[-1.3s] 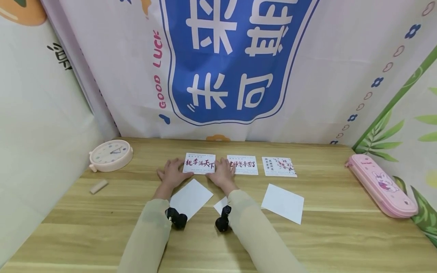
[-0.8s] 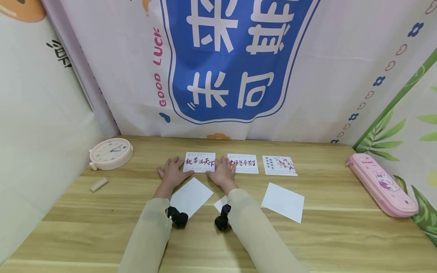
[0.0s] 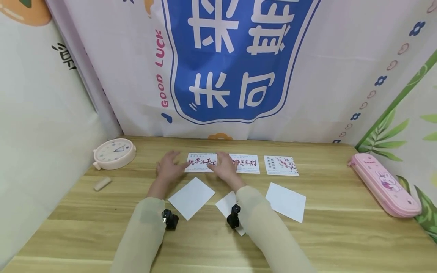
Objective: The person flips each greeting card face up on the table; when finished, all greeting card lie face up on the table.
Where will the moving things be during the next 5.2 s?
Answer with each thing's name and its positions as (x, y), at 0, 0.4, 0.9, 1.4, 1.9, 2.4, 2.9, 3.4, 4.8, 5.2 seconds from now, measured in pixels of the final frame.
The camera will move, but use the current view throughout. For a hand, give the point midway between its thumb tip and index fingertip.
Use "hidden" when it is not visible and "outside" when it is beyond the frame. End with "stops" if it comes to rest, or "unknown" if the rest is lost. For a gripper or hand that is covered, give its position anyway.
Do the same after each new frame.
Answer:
left hand: (179, 156) (189, 152) (234, 165) (260, 180) (265, 195) (261, 204) (261, 200) unknown
right hand: (207, 157) (220, 153) (258, 165) (283, 180) (289, 200) (290, 202) (290, 202) (291, 203) (288, 196) (288, 189)

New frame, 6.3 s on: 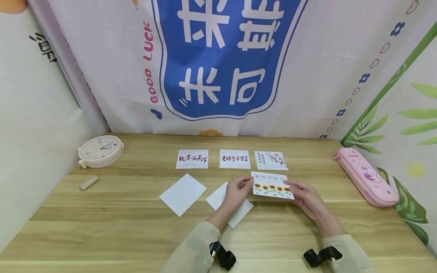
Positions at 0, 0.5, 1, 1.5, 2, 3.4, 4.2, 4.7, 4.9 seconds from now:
left hand: (248, 179) (246, 178) (253, 183) (258, 187) (257, 190) (258, 189) (253, 183) (224, 180) (215, 183)

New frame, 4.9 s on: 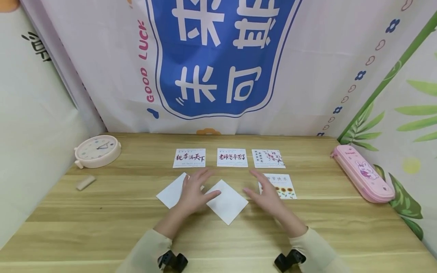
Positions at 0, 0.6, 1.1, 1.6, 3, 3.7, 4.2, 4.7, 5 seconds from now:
beige greeting card with black characters: (226, 202) (223, 201) (220, 200) (216, 199) stops
left hand: (212, 181) (210, 194) (208, 195) (205, 195) (201, 196) (200, 197) unknown
right hand: (242, 179) (223, 200) (223, 201) (225, 196) (227, 195) stops

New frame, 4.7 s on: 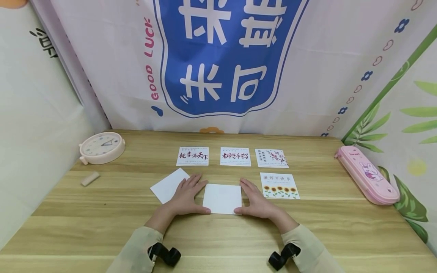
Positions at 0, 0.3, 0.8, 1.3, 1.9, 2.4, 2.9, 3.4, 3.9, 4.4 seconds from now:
beige greeting card with black characters: (223, 199) (223, 199) (222, 199) (223, 194) (225, 191) (227, 184) (226, 183) (227, 182) (227, 178) (236, 175)
left hand: (204, 195) (204, 195) (203, 194) (203, 191) (202, 190) (203, 184) (202, 180) (203, 180) (208, 182) (216, 179)
right hand: (231, 195) (232, 195) (231, 195) (233, 190) (237, 184) (239, 184) (238, 182) (238, 181) (237, 182) (244, 178)

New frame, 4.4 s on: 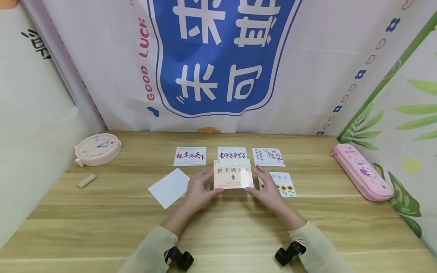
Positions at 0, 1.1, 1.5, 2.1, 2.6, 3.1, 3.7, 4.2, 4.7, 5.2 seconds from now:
beige greeting card with black characters: (233, 174) (235, 184) stops
left hand: (213, 179) (216, 187) unknown
right hand: (241, 178) (244, 187) (244, 186) (244, 187) (244, 186) (244, 182) (217, 170) (189, 174) (180, 185) (182, 189)

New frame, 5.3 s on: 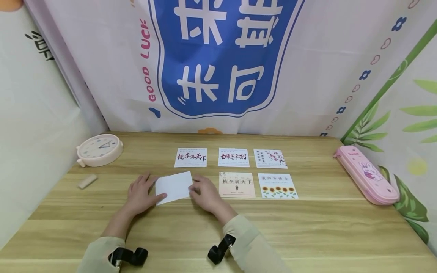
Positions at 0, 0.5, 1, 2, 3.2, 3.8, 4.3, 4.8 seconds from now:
white greeting card with red calligraphy: (174, 187) (173, 187) (171, 187) (171, 183) (171, 176) (172, 174) (175, 175) (180, 177)
left hand: (157, 185) (154, 183) (158, 186) (150, 184) (150, 173) (152, 175) (160, 180) (165, 183)
right hand: (184, 191) (183, 189) (183, 188) (184, 183) (187, 174) (188, 175) (188, 179) (191, 180)

